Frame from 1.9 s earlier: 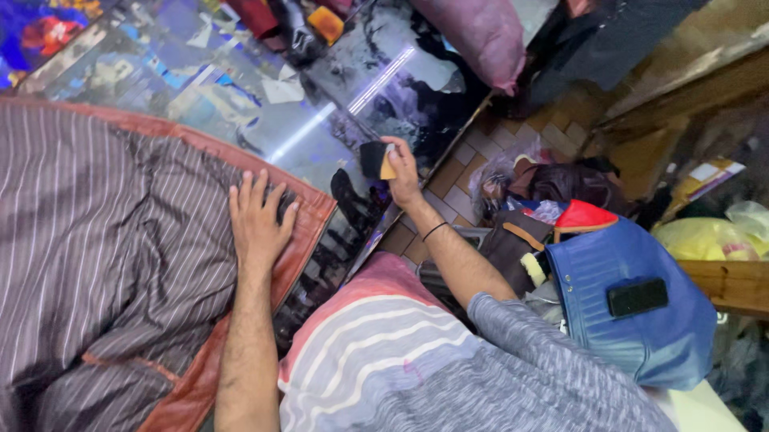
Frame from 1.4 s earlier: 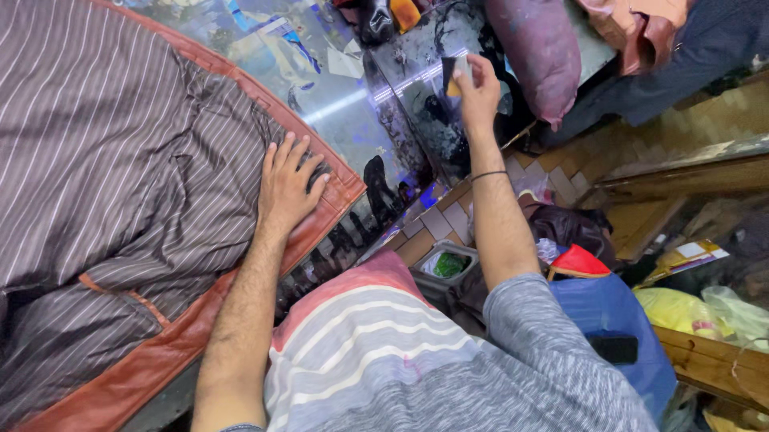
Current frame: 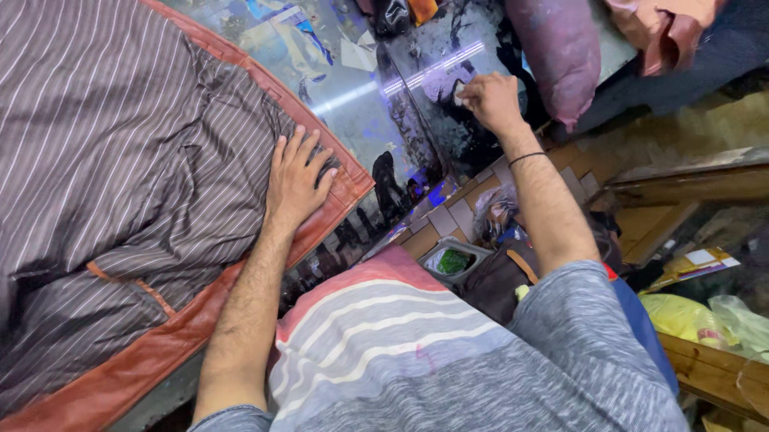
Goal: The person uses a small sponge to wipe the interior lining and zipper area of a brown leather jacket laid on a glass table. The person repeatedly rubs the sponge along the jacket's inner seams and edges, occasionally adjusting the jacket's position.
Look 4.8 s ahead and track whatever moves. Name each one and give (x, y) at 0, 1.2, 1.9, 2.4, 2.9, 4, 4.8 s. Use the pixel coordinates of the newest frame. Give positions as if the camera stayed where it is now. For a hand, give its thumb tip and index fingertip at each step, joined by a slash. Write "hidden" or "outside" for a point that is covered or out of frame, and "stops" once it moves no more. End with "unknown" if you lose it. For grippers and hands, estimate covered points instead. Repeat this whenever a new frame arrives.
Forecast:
small black and yellow sponge: (463, 92) (486, 74) (466, 91) (483, 78) (460, 102) (479, 104) (469, 103)
right hand: (459, 105)/(452, 102) (480, 90)/(495, 68) (472, 108)/(469, 97) (493, 83)/(482, 75) (473, 115)/(460, 89) (493, 106)/(475, 105) (483, 105)/(467, 97)

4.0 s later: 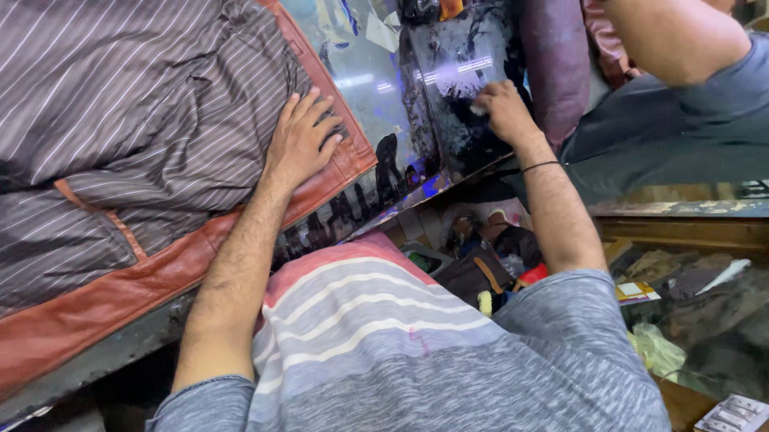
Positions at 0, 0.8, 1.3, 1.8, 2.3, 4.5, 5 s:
small black and yellow sponge: (479, 106) (471, 103) (480, 98) (489, 77) (439, 111) (326, 103) (324, 101)
brown leather jacket with striped lining: (150, 156) (150, 156) (75, 145) outside outside outside outside
left hand: (338, 140)/(338, 121) (340, 138)/(340, 120) (349, 147)/(344, 107) (335, 173)/(331, 137) (212, 335)/(201, 306) outside outside
right hand: (492, 110)/(475, 106) (484, 107)/(470, 97) (489, 111)/(475, 94) (489, 91)/(498, 68) (458, 125)/(452, 102) (334, 118)/(340, 88) (334, 116)/(339, 85)

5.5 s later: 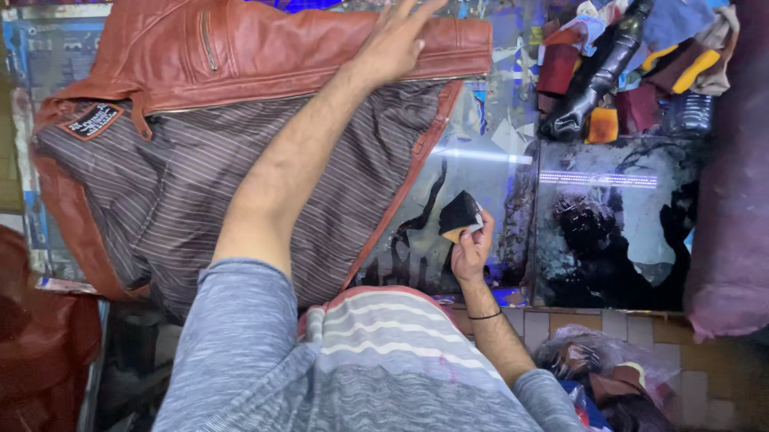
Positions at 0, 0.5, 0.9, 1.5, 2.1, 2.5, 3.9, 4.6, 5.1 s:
small black and yellow sponge: (460, 216) (468, 166) (450, 118) (353, 252) (450, 260) (454, 264) (536, 281) (528, 223) (525, 253)
brown leather jacket with striped lining: (234, 150) (275, 174) (277, 192) (214, 146) (207, 129) (217, 122) (243, 165) (280, 223) (283, 237)
left hand: (416, 52)/(429, 8) (227, 227)/(169, 221) (231, 229)/(203, 229) (134, 88)/(113, 63) (276, 86)/(253, 63) (289, 48)/(277, 42) (432, 177)/(444, 169) (451, 260)/(466, 244) (456, 256)/(460, 238)
right hand: (467, 231)/(476, 207) (477, 182)/(484, 157) (451, 127)/(466, 106) (368, 263)/(374, 234) (453, 279)/(466, 259) (459, 276)/(468, 258) (544, 298)/(538, 275) (532, 235)/(540, 223) (531, 271)/(535, 251)

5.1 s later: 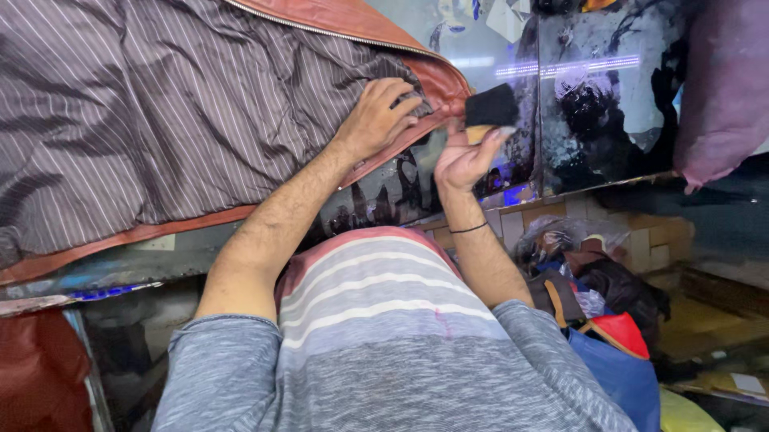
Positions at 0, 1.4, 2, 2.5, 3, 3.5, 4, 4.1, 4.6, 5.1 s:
small black and yellow sponge: (490, 113) (474, 135) (451, 102) (484, 116) (487, 106) (489, 85) (432, 117) (451, 104) (441, 109) (423, 124)
brown leather jacket with striped lining: (198, 126) (214, 116) (213, 122) (215, 122) (213, 112) (196, 89) (195, 93) (194, 94) (199, 105) (198, 115)
left hand: (416, 125)/(418, 103) (424, 125)/(432, 86) (421, 134)/(427, 82) (414, 113)/(423, 95) (418, 107)/(422, 98) (424, 120)/(421, 85) (411, 111)/(428, 90) (408, 110)/(427, 90) (404, 113)/(424, 91) (402, 114)/(423, 93)
right hand: (497, 133)/(501, 109) (489, 133)/(492, 120) (452, 101)/(457, 92) (479, 110)/(491, 101) (490, 108)/(499, 96) (503, 91)/(503, 79) (434, 122)/(438, 108) (441, 112)/(444, 98) (435, 110)/(441, 98) (423, 128)/(427, 116)

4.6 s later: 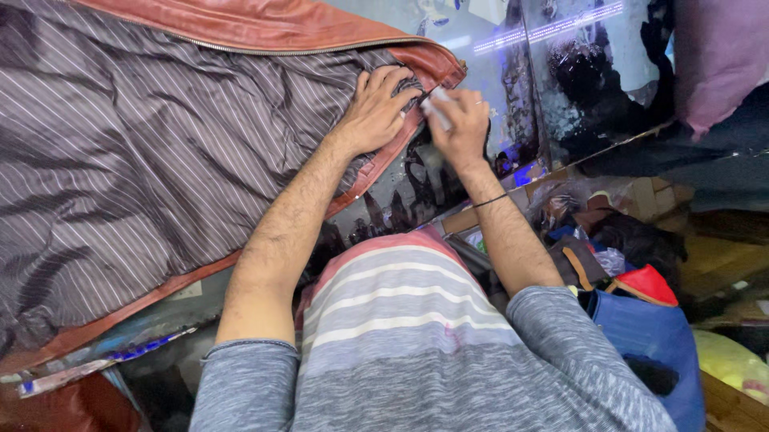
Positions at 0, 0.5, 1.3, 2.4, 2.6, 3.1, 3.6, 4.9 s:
small black and yellow sponge: (436, 107) (420, 125) (560, 79) (551, 102) (573, 99) (554, 128) (561, 112) (579, 109)
brown leather jacket with striped lining: (192, 144) (193, 153) (213, 141) (218, 133) (219, 129) (216, 129) (224, 125) (234, 135)
left hand: (399, 117)/(416, 91) (397, 118)/(416, 94) (395, 119)/(407, 94) (402, 89)/(414, 69) (405, 89)/(414, 70) (405, 101)/(418, 74) (407, 102)/(417, 78) (404, 105)/(413, 81)
right hand: (430, 109)/(435, 96) (421, 130)/(423, 117) (541, 81)/(560, 70) (565, 113)/(555, 106) (573, 114)/(570, 101) (567, 129)/(556, 124) (577, 123)/(567, 112) (579, 118)/(583, 106)

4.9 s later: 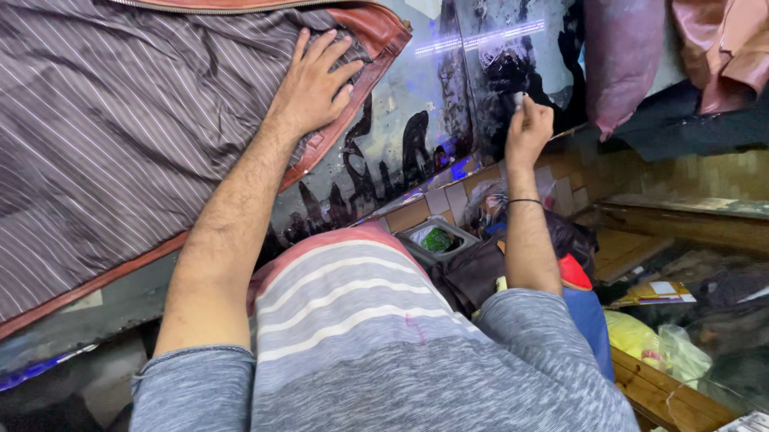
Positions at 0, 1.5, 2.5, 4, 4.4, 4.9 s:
small black and yellow sponge: (519, 102) (480, 98) (427, 89) (378, 89) (408, 61) (417, 60)
brown leather jacket with striped lining: (150, 120) (90, 108) (103, 133) (122, 155) (129, 143) (129, 145)
left hand: (349, 92)/(358, 67) (362, 90)/(374, 71) (352, 74)/(366, 54) (348, 79)/(367, 55) stops
right hand: (519, 111)/(523, 100) (498, 110)/(498, 88) (426, 93)/(438, 71) (373, 96)/(373, 80) (394, 82)/(395, 63) (399, 73)/(403, 57)

